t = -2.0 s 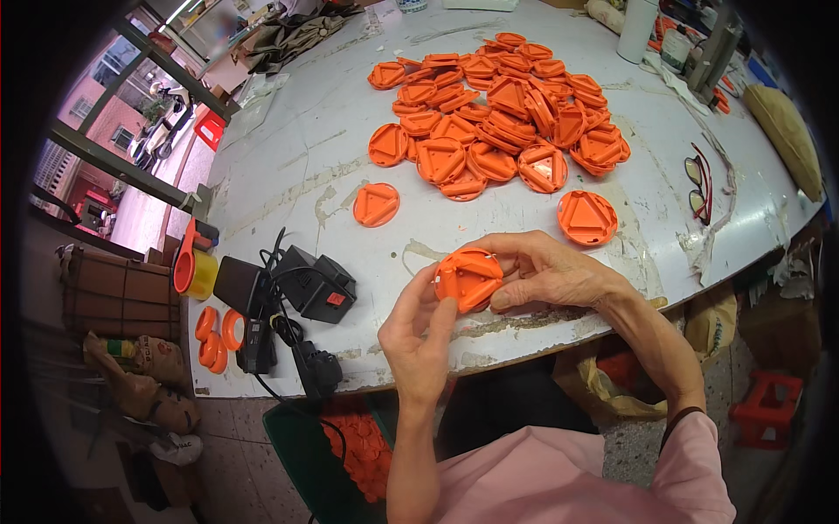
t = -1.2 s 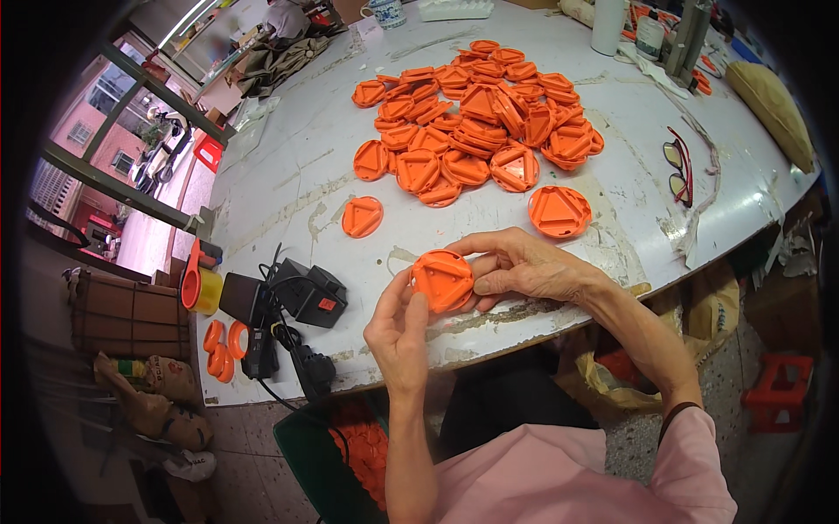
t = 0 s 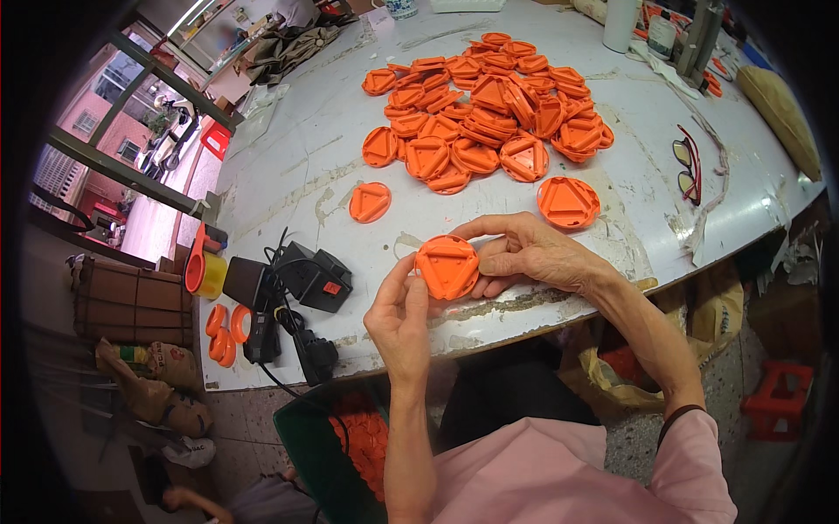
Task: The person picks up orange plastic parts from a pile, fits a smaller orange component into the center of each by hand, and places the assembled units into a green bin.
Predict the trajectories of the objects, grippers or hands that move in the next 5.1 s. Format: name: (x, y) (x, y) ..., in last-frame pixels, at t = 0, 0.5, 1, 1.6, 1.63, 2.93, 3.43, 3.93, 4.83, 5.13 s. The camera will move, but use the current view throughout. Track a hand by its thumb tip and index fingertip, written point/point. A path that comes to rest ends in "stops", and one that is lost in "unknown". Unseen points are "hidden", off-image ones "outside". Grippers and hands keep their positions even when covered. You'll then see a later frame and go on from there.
orange plastic disc with triangular ridge: (447, 267) (424, 269) (417, 391) (386, 459) (385, 462) hidden hidden hidden hidden hidden
orange plastic disc with triangular ridge: (569, 202) (569, 202) (569, 202) hidden hidden (549, 205) (525, 209) (481, 265) stops
left hand: (419, 276)/(412, 255) (393, 277)/(389, 256) (396, 398)/(383, 372) (381, 463)/(377, 456) (382, 465)/(378, 458) (465, 340)/(466, 315) (473, 284)/(457, 246) (456, 273)/(447, 244) stops
right hand: (480, 265)/(457, 241) (471, 273)/(440, 247) (476, 273)/(448, 248) (496, 255)/(476, 226) (497, 254)/(478, 226) (545, 242)/(537, 180) (522, 227)/(516, 200) (502, 295)/(470, 242) (510, 278)/(478, 230) (512, 278)/(483, 232)

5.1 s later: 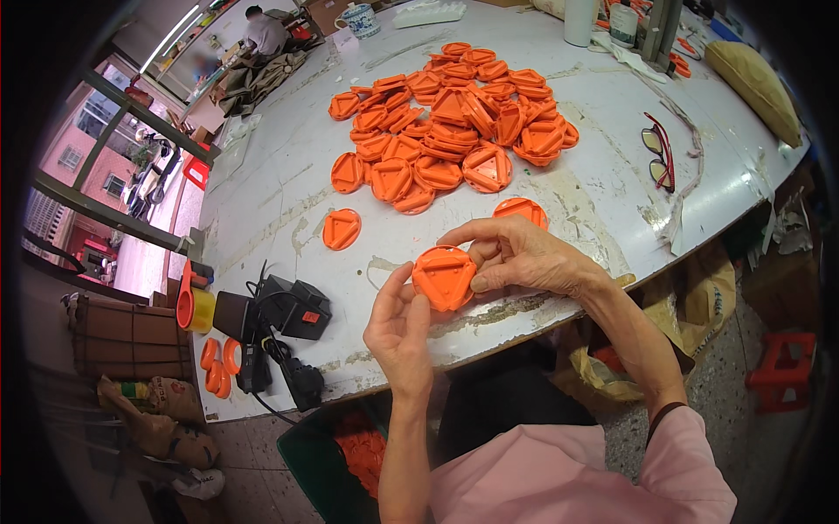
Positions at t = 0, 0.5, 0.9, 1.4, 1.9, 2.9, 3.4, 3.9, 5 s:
orange plastic disc with triangular ridge: (444, 278) (444, 274) (444, 276) (470, 263) (624, 342) (628, 341) (631, 342) (613, 361) hidden
orange plastic disc with triangular ridge: (341, 229) (341, 229) (341, 229) (341, 229) (341, 229) (341, 229) (341, 229) (341, 229) (349, 249)
left hand: (419, 294)/(408, 265) (425, 295)/(410, 262) (425, 296)/(410, 264) (435, 288)/(417, 256) (423, 295)/(407, 263) (432, 300)/(418, 267) (429, 297)/(415, 262) (447, 303)/(435, 272) (446, 306)/(445, 291)
right hand: (479, 291)/(447, 249) (479, 285)/(448, 247) (477, 288)/(448, 248) (491, 270)/(465, 233) (636, 341)/(620, 312) (634, 344)/(629, 320) (634, 338)/(633, 325) (618, 359)/(610, 341) (368, 263)/(338, 230)

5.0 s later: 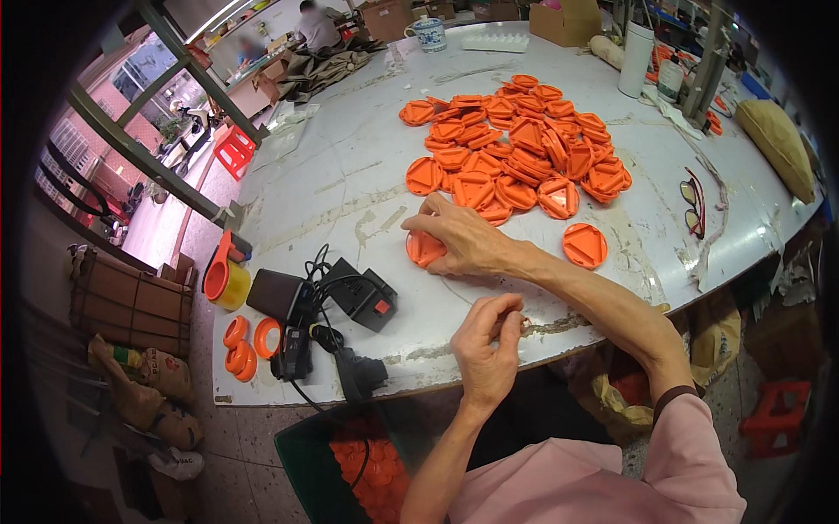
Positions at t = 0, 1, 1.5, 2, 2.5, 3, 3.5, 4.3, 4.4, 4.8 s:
orange plastic disc with triangular ridge: (425, 246) (482, 211) (500, 218) (498, 220) (496, 220) (487, 221) (507, 218) stops
left hand: (519, 314)/(521, 300) (468, 221)/(450, 197) (481, 227)/(469, 202) (478, 227)/(470, 206) (475, 226)/(465, 201) (473, 230)/(462, 200) (497, 225)/(485, 205) (481, 222)/(484, 203) (479, 222)/(482, 204) (479, 225)/(476, 205)
right hand: (439, 264)/(415, 227) (510, 207)/(489, 186) (526, 216)/(509, 195) (521, 205)/(510, 202) (528, 210)/(512, 201) (522, 221)/(507, 203) (538, 214)/(521, 194) (529, 224)/(508, 196) stops

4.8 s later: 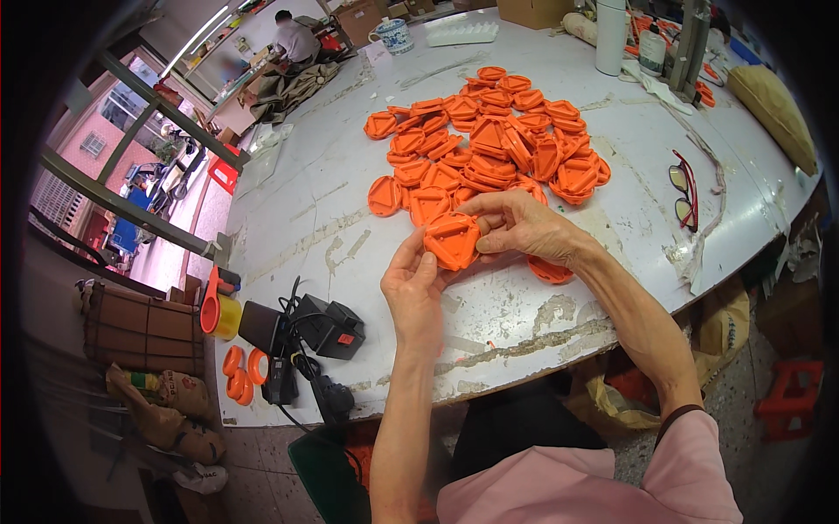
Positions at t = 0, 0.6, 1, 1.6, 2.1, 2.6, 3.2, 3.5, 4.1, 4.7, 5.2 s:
orange plastic disc with triangular ridge: (452, 241) (455, 241) (458, 240) (467, 249) (614, 369) (633, 380) hidden hidden hidden hidden hidden
orange plastic disc with triangular ridge: (551, 267) (551, 267) (551, 267) (551, 267) (551, 267) (551, 267) (501, 267) (478, 251) stops
left hand: (430, 249)/(428, 226) (432, 250)/(431, 229) (440, 250)/(433, 231) (449, 255)/(440, 237) (452, 255)/(449, 236) (467, 257)/(463, 238) (466, 255)/(464, 241) (444, 249)/(452, 241) (454, 255)/(455, 241) (465, 268)/(454, 237) (457, 265)/(450, 238)
right hand: (482, 248)/(459, 216) (483, 251)/(459, 227) (483, 254)/(460, 226) (467, 288)/(443, 213) (611, 392)/(604, 334) (635, 390)/(635, 355) (515, 285)/(497, 254) (484, 261)/(478, 249) (502, 268)/(480, 233) (502, 268)/(477, 234) (503, 275)/(476, 236)

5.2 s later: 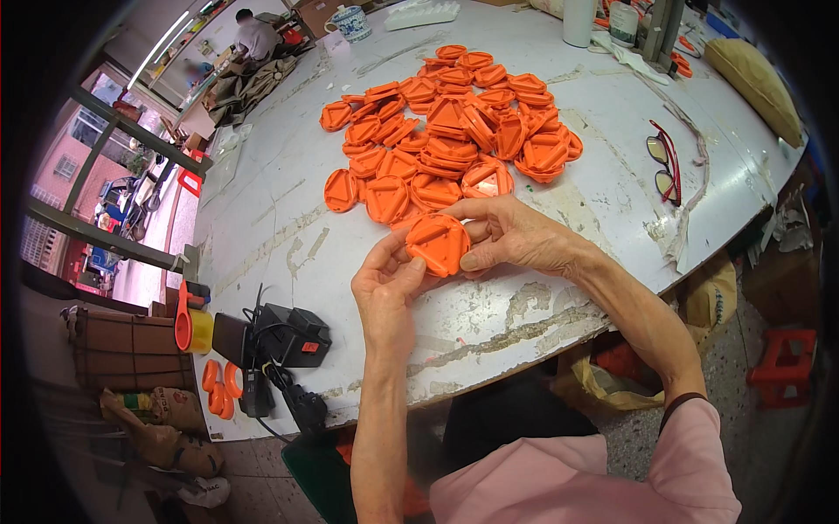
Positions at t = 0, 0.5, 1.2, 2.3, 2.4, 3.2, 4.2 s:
orange plastic disc with triangular ridge: (438, 245) (436, 243) (439, 242) (447, 242) (447, 242) (444, 251) (389, 477)
orange plastic disc with triangular ridge: (486, 179) (486, 179) (486, 179) (486, 179) (486, 179) (486, 179) (509, 168)
left hand: (418, 258)/(409, 229) (418, 256)/(409, 228) (426, 259)/(409, 226) (438, 266)/(423, 231) (436, 265)/(421, 231) (438, 261)/(422, 230) (390, 478)/(381, 474)
right hand: (466, 266)/(436, 225) (470, 263)/(438, 213) (473, 255)/(440, 210) (463, 281)/(435, 213) (463, 280)/(435, 213) (461, 285)/(429, 224) (499, 189)/(498, 150)

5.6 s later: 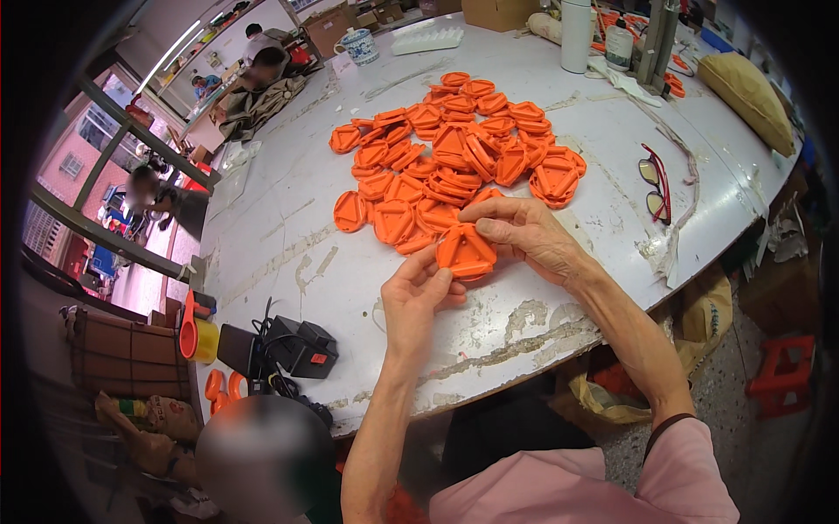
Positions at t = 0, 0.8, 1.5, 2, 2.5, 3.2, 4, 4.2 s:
left hand: (447, 267)/(444, 248) (437, 270)/(430, 243) (438, 273)/(428, 245) (436, 272)/(423, 246) (438, 273)/(425, 246) (443, 271)/(448, 255) (433, 264)/(437, 251) (432, 264)/(432, 251)
right hand: (479, 231)/(464, 221) (481, 232)/(467, 221) (482, 238)/(468, 224) (481, 250)/(466, 226) (483, 249)/(468, 227) (483, 246)/(466, 235) (485, 222)/(472, 213) (483, 225)/(470, 209)

